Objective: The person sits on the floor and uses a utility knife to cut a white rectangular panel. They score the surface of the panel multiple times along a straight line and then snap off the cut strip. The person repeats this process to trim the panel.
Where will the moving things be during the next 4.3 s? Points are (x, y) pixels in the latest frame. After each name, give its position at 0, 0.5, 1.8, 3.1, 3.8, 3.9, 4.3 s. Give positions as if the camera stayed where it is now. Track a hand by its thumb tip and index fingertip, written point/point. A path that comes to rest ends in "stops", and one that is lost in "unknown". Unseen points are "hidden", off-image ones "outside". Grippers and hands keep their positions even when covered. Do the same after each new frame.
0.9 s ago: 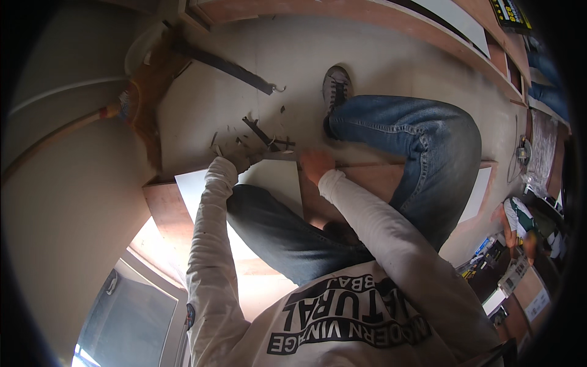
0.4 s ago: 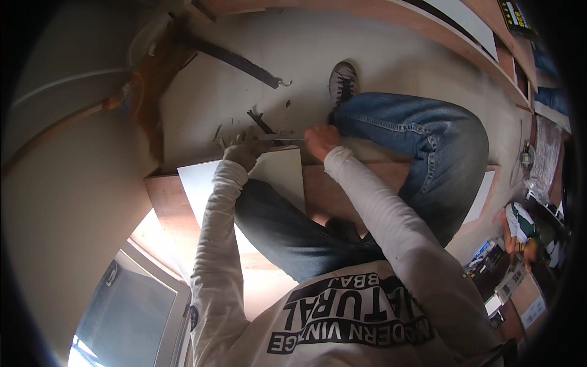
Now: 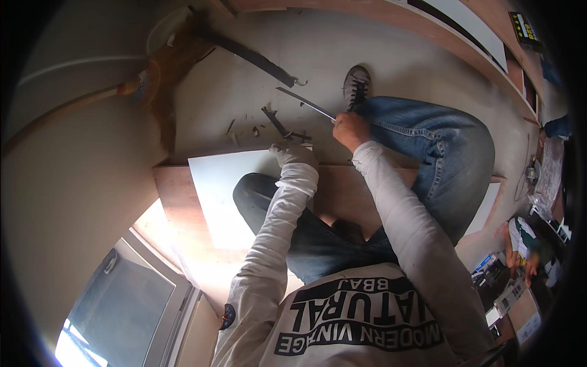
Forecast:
long flat metal file: (309, 104) (311, 105) (270, 155) (260, 161) (275, 155) (280, 152) (299, 154)
left hand: (311, 155)/(291, 145) (291, 121)/(288, 116) (204, 140)/(204, 134) (241, 148)/(245, 143) (255, 143)/(254, 140) (259, 142)/(258, 139) (255, 153)/(251, 153)
right hand: (338, 123)/(338, 122) (334, 125)/(335, 126) (287, 167)/(287, 161) (279, 176)/(280, 172) (295, 173)/(295, 169) (302, 173)/(301, 170) (322, 170)/(322, 167)

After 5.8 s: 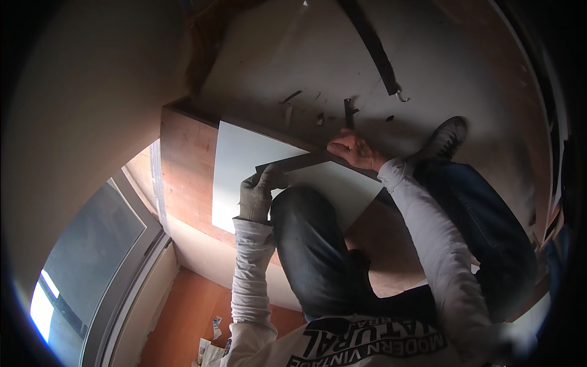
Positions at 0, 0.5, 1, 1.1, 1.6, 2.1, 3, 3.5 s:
long flat metal file: (297, 162) (292, 167) (286, 162) (286, 164) (283, 160) (242, 144) (229, 130) (228, 121)
left hand: (267, 169)/(277, 171) (265, 176)/(275, 176) (258, 170)/(271, 176) (256, 168)/(268, 174) (254, 164)/(264, 169) (207, 147)/(212, 141) (194, 129)/(210, 125) (195, 118)/(212, 120)
right hand: (327, 149)/(330, 149) (316, 140)/(338, 147) (315, 138)/(335, 148) (314, 140)/(335, 149) (312, 136)/(328, 143) (276, 126)/(277, 115) (256, 111)/(270, 114) (261, 112)/(264, 111)

